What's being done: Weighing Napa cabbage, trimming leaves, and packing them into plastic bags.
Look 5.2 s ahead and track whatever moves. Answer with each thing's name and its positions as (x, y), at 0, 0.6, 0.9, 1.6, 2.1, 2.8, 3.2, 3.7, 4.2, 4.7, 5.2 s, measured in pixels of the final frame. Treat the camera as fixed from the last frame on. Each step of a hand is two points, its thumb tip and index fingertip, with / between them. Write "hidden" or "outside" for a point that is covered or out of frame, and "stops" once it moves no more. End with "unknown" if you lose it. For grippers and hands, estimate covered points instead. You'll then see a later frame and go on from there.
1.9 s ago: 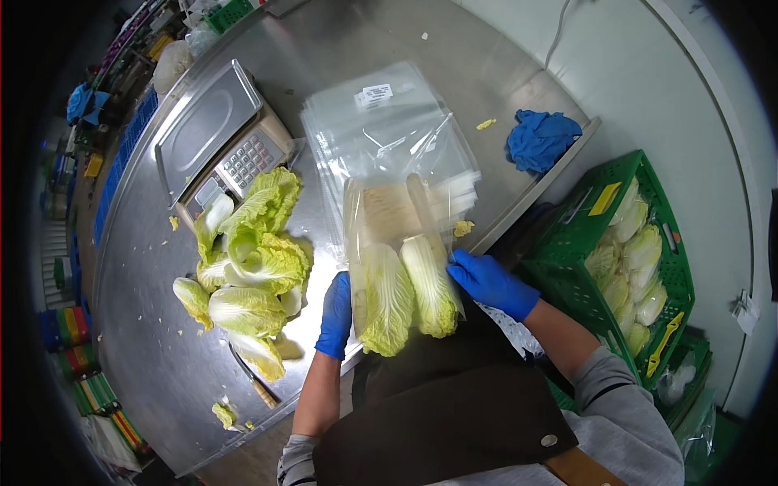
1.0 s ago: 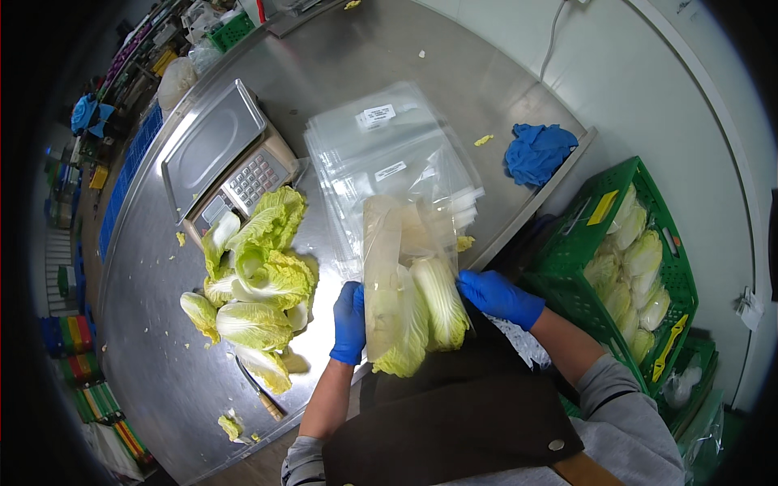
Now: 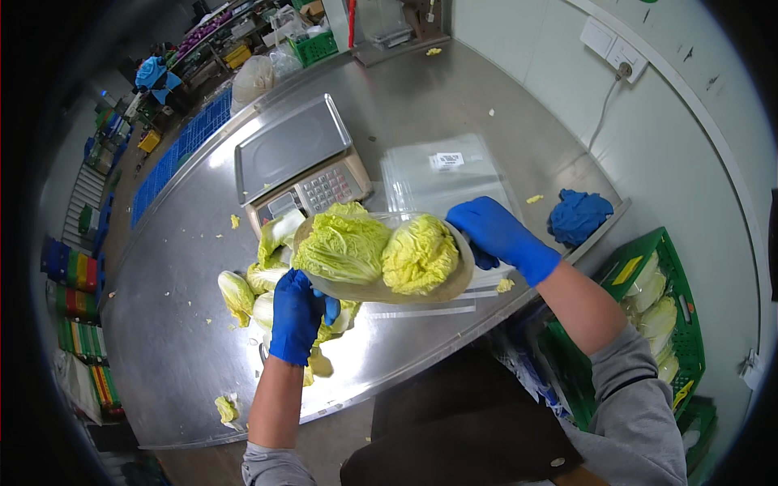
green napa cabbage: (342, 248) (352, 229) (368, 229) (382, 250) (383, 270) (384, 298) (391, 327) (389, 336) (383, 325) stops
pale yellow-green napa cabbage: (421, 255) (421, 223) (431, 220) (424, 235) (427, 254) (432, 282) (438, 319) (434, 326) (431, 316) stops
stained translucent plastic sheet: (383, 262) (386, 232) (402, 223) (412, 222) (445, 204) (527, 78) (494, 207) stops
clear plastic bag with label: (383, 272) (382, 242) (398, 240) (414, 244) (423, 264) (420, 299) (422, 344) (422, 353) (421, 344) (422, 345) (418, 339)
left hand: (310, 267)/(317, 279) (309, 245)/(320, 248) (322, 238)/(331, 251) (331, 239)/(342, 253) (339, 230)/(351, 239) (360, 329)/(368, 346) (389, 413)/(390, 417) (390, 405)/(408, 405) (390, 412)/(400, 407) (392, 409)/(402, 406) (390, 423)/(389, 413)
right hand: (452, 219)/(448, 239) (453, 186)/(457, 211) (467, 186)/(469, 210) (440, 163)/(451, 171) (342, 228)/(360, 227) (662, 54)/(659, 12) (477, 354)/(480, 365) (432, 425)/(429, 415) (405, 413)/(405, 411) (405, 414)/(407, 410) (550, 423)/(548, 417)

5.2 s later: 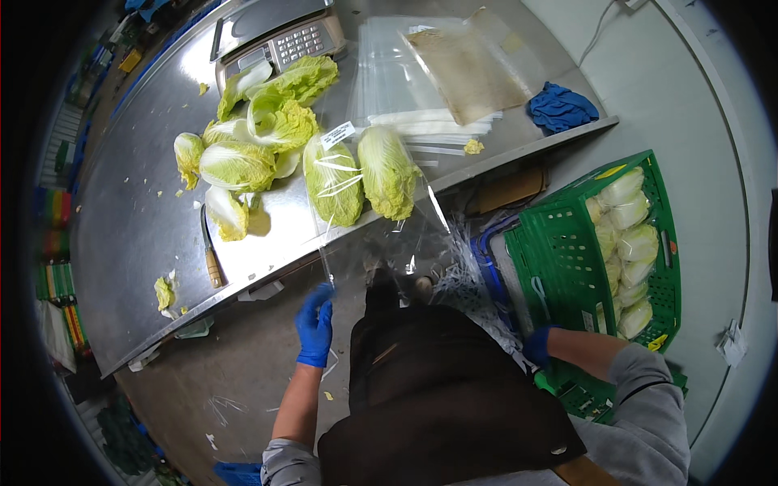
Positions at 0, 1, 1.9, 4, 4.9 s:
green napa cabbage: (332, 180) (269, 139) (347, 209) (653, 276) (642, 228)
pale yellow-green napa cabbage: (387, 173) (346, 110) (403, 203) (668, 304) (651, 246)
clear plastic bag with label: (371, 200) (299, 109) (373, 205) (659, 289) (646, 238)
left hand: (329, 303)/(328, 290) (182, 135)/(187, 118) (312, 232)/(315, 240) (618, 269)/(608, 271) (529, 224)/(528, 232)
right hand: (513, 339)/(511, 332) (416, 25)/(412, 15) (441, 211)/(440, 213) (643, 298)/(654, 301) (644, 262)/(640, 267)

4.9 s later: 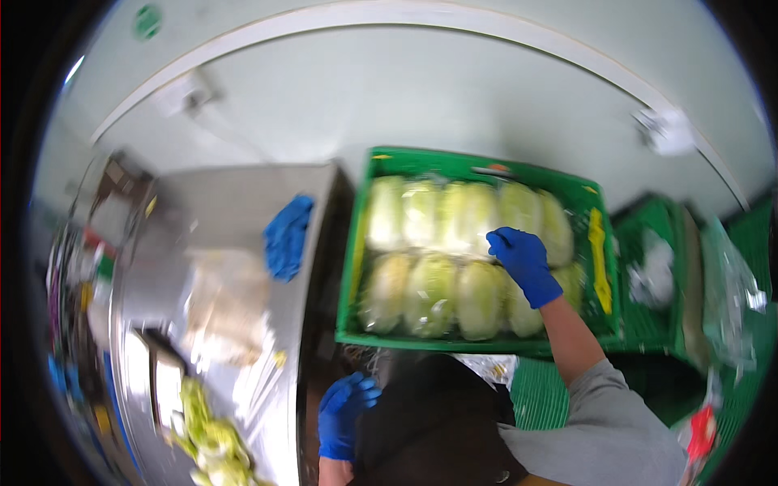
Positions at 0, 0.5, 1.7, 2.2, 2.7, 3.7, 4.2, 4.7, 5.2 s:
large napa cabbage: (235, 466) (235, 466) (205, 476) (143, 363) (148, 355) (136, 374) stops
loose cabbage leaf with white rib: hidden hidden hidden (207, 449) (207, 449) (205, 433) (133, 374) stops
bunch of loose cabbage leaves: (213, 437) (213, 437) (213, 437) (213, 437) (213, 437) (189, 422) (216, 422) stops
left hand: (345, 387)/(362, 376) (320, 439)/(327, 425) outside/(212, 478) (203, 469)/(203, 462) (233, 480)/(235, 475) (197, 446)/(183, 436) (199, 436)/(187, 437) (217, 460)/(203, 456) (152, 421)/(142, 418)
right hand: (492, 241)/(496, 244) (259, 366)/(236, 318) outside/(187, 460) (128, 362)/(137, 363) (138, 351)/(144, 334) (203, 440)/(193, 430) (125, 370)/(126, 358) (121, 354)/(113, 329) (136, 374)/(124, 347)

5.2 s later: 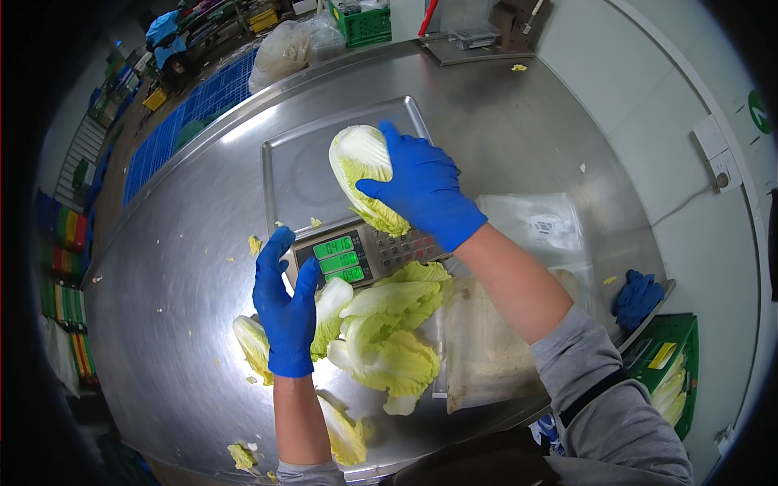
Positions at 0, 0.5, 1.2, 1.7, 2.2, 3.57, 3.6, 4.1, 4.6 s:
large napa cabbage: (371, 179) (385, 166) (382, 181) (382, 184) (395, 180) (415, 184) (413, 184) (410, 173) (412, 167)
loose cabbage leaf with white rib: (377, 170) (482, 181) (434, 217) (393, 170) (418, 189) (445, 200) (444, 202) (461, 231) (464, 251)
left hand: (311, 263)/(285, 234) (412, 204)/(435, 159) (420, 122)/(414, 114) (424, 118)/(417, 109) (395, 119)/(393, 114) (417, 150)/(426, 135) (417, 161)/(429, 144) (413, 224)/(435, 166) (415, 199)/(422, 165)
right hand: (369, 178)/(399, 129) (502, 173)/(482, 163) (444, 198)/(419, 202) (395, 139)/(384, 137) (415, 159)/(427, 160) (475, 215)/(467, 203) (482, 221)/(473, 210) (479, 236)/(463, 232) (486, 275)/(471, 246)

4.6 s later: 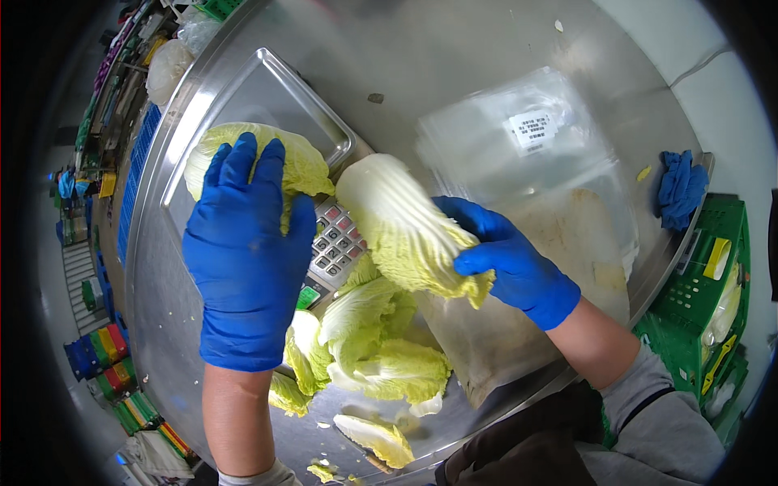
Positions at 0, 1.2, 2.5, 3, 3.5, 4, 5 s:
large napa cabbage: (258, 168) (247, 168) (274, 145) (236, 138) (226, 146) (226, 132) (212, 127)
loose cabbage leaf with white rib: (413, 228) (363, 172) (334, 215) (313, 204) (267, 187) (263, 168) (227, 154)
left hand: (295, 201)/(274, 149) (282, 227)/(294, 186) (207, 142)/(205, 105) (159, 127)/(155, 102) (156, 132)/(153, 106) (132, 129)/(131, 108) (120, 152)/(116, 117)
right hand: (457, 258)/(424, 212) (396, 144)/(353, 137) (334, 209)/(314, 196) (285, 175)/(278, 159) (284, 162)/(291, 134) (284, 198)/(293, 162) (266, 189)/(274, 169)

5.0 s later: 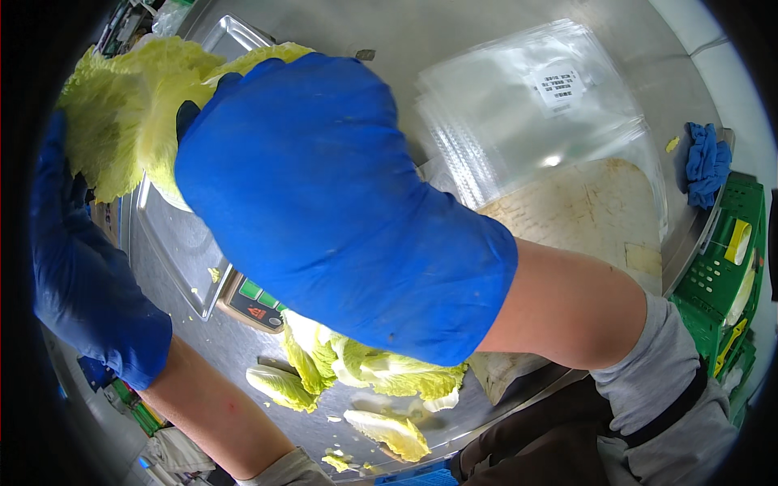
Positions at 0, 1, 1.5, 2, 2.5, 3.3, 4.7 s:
stained translucent plastic sheet: (571, 231) (571, 231) (571, 231) (571, 231) (571, 231) (555, 264) (665, 320)
large napa cabbage: (164, 109) (241, 120) (211, 152) (222, 166) (302, 305) (555, 321) (676, 357)
right hand: (225, 175)/(233, 148) (428, 179)/(373, 162) (240, 107)/(250, 71) (214, 144)/(236, 119) (403, 348)/(400, 187) (636, 239)/(618, 227) (704, 322)/(690, 295)

